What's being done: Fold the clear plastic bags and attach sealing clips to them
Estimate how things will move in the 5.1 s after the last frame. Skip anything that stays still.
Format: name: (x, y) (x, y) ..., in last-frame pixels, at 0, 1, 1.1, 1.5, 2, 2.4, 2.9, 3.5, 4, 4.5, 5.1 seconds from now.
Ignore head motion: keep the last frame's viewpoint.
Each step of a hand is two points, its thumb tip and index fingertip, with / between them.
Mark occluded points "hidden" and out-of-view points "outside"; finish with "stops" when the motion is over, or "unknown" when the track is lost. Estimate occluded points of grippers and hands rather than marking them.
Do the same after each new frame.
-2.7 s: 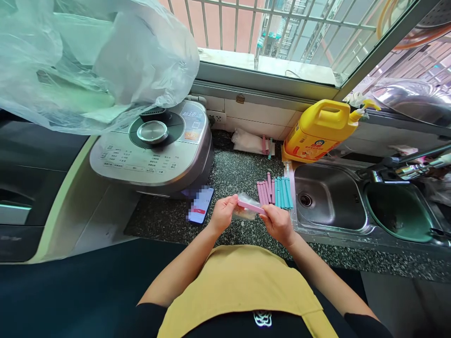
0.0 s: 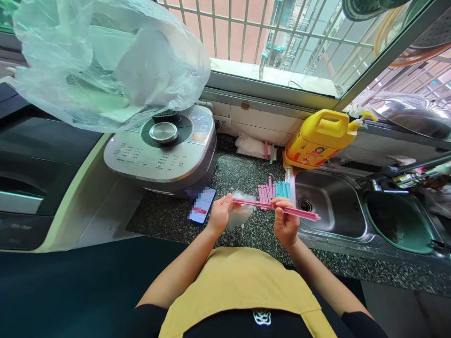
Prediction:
small folded clear plastic bag: (240, 210) (244, 200) (247, 200) (250, 202) (250, 206) (249, 207) (247, 202) (250, 203) (250, 204) (250, 205) (248, 200)
pink sealing clip: (275, 207) (289, 198) (284, 197) (266, 201) (271, 197) (268, 198) (264, 193) (270, 198) (270, 198) (272, 199) (269, 195)
left hand: (233, 192)/(239, 204) (239, 198)/(245, 204) (244, 202)/(249, 206) (247, 205)/(252, 208) (249, 200)/(245, 202) (248, 194)/(248, 196) (243, 192)/(242, 192) (248, 198)/(248, 198) (248, 198)/(248, 197) (246, 196)/(245, 196) (240, 191)/(238, 191)
right hand: (278, 208)/(275, 206) (282, 194)/(283, 193) (277, 193)/(278, 192) (261, 199)/(260, 201) (267, 194)/(264, 197) (263, 196)/(261, 199) (254, 204)/(254, 204) (262, 195)/(263, 197) (264, 196)/(263, 196) (264, 197)/(263, 199) (272, 202)/(269, 192)

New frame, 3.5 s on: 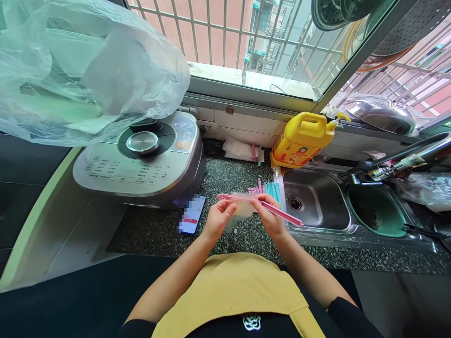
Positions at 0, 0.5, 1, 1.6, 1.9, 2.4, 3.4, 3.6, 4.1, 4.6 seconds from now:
small folded clear plastic bag: (240, 209) (240, 210) (240, 211) (237, 206) (236, 207) (234, 216) (227, 217) (229, 213) (235, 208) (236, 209)
pink sealing clip: (259, 202) (259, 202) (262, 203) (258, 200) (251, 205) (248, 202) (235, 204) (239, 204) (245, 202) (246, 203)
left hand: (237, 204)/(238, 204) (237, 204)/(238, 203) (235, 203)/(235, 202) (229, 198)/(227, 198) (230, 201)/(228, 201) (229, 201)/(228, 203) (217, 200)/(216, 203) (222, 201)/(221, 203) (228, 201)/(228, 204) (229, 201)/(230, 204)
right hand: (251, 200)/(253, 202) (254, 201)/(252, 200) (254, 201)/(253, 203) (261, 206)/(258, 196) (255, 209)/(253, 195) (241, 205)/(241, 204) (238, 203)/(234, 200) (242, 198)/(239, 199) (253, 195)/(248, 198) (262, 195)/(251, 193)

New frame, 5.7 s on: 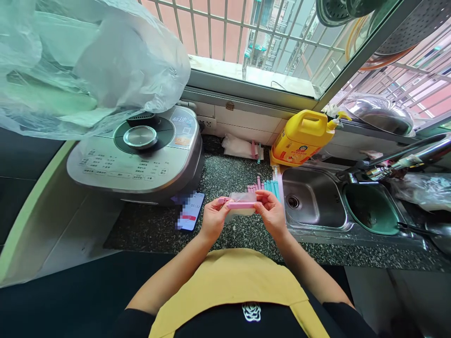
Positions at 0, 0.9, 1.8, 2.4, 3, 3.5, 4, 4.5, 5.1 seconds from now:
small folded clear plastic bag: (242, 204) (243, 216) (245, 209) (247, 202) (241, 200) (241, 189) (238, 198) (247, 181) (242, 153)
pink sealing clip: (240, 204) (242, 205) (244, 205) (256, 183) (245, 191) (245, 172) (243, 178) (262, 164) (261, 154)
left hand: (234, 202)/(234, 203) (233, 208)/(232, 207) (238, 208)/(236, 204) (240, 214)/(240, 219) (245, 196)/(243, 186) (241, 172)/(237, 170) (245, 181)/(239, 179) (242, 193)/(238, 194) (228, 150)/(228, 149)
right hand: (254, 203)/(255, 196) (255, 206)/(256, 203) (254, 208)/(256, 211) (266, 188)/(267, 192) (256, 191)/(259, 197) (244, 206)/(241, 208) (261, 197)/(260, 185) (267, 172)/(267, 173) (258, 156)/(260, 158)

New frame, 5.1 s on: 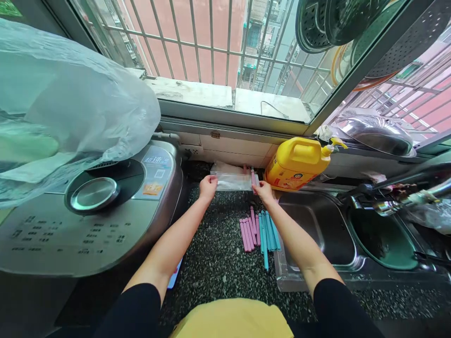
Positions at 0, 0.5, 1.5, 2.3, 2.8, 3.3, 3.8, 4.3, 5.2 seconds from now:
pink sealing clip: (254, 180) (250, 176) hidden hidden hidden hidden hidden (256, 194) (256, 194)
clear plastic bag: hidden hidden (78, 116) (78, 114) (21, 107) (241, 231) (237, 295) (263, 297) (245, 262)
left hand: (216, 180)/(217, 177) (220, 172)/(220, 169) (83, 147)/(92, 148) (55, 128)/(58, 142) outside (189, 212)/(186, 220) (255, 276)/(248, 273) (252, 304)/(251, 299) (204, 257)/(218, 260)
right hand: (250, 184)/(253, 185) (249, 178)/(250, 181) (115, 130)/(119, 127) (105, 109)/(105, 113) (128, 117)/(137, 129) (353, 280)/(345, 280) (287, 251)/(289, 253) (280, 328)/(284, 314) (285, 252)/(290, 233)

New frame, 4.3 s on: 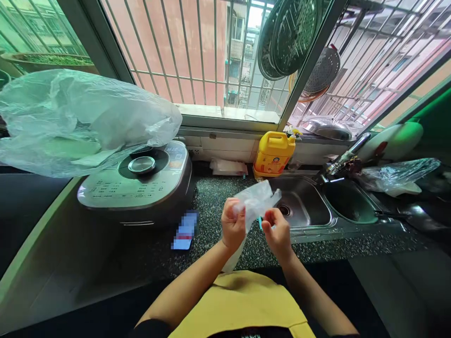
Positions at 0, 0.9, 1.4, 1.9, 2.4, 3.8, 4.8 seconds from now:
clear plastic bag: (251, 207) (240, 204) (243, 209) (260, 194) (246, 204) (246, 212) (246, 224)
left hand: (244, 206)/(244, 209) (214, 190)/(222, 196) (201, 185)/(211, 192) (233, 224)/(231, 232) (211, 217)/(211, 223) (223, 208)/(221, 212) (232, 197)/(226, 209)
right hand: (262, 218)/(265, 219) (267, 199)/(271, 192) (274, 189)/(272, 196) (291, 178)/(292, 186) (273, 186)/(274, 193) (270, 195)/(275, 201) (284, 214)/(281, 185)

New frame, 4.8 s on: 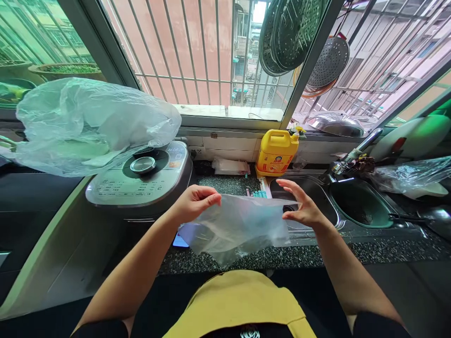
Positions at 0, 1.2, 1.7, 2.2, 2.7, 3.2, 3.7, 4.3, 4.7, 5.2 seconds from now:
clear plastic bag: (240, 225) (247, 198) (262, 199) (249, 205) (260, 217) (262, 213) (243, 198) (240, 201) (253, 201) (253, 181)
left hand: (224, 198)/(219, 209) (221, 198)/(220, 204) (208, 179)/(207, 189) (202, 170)/(195, 182) (216, 177)/(209, 187) (241, 179)/(241, 174) (230, 165)/(231, 171) (239, 171)/(238, 174) (216, 188)/(214, 193) (244, 185)/(238, 178)
right hand: (280, 217)/(278, 187) (276, 203)/(279, 206) (312, 176)/(315, 180) (290, 199)/(291, 202) (293, 175)/(293, 180) (280, 188)/(277, 189) (267, 224)/(267, 227) (253, 201)/(253, 202) (276, 181)/(281, 185) (241, 198)/(240, 198)

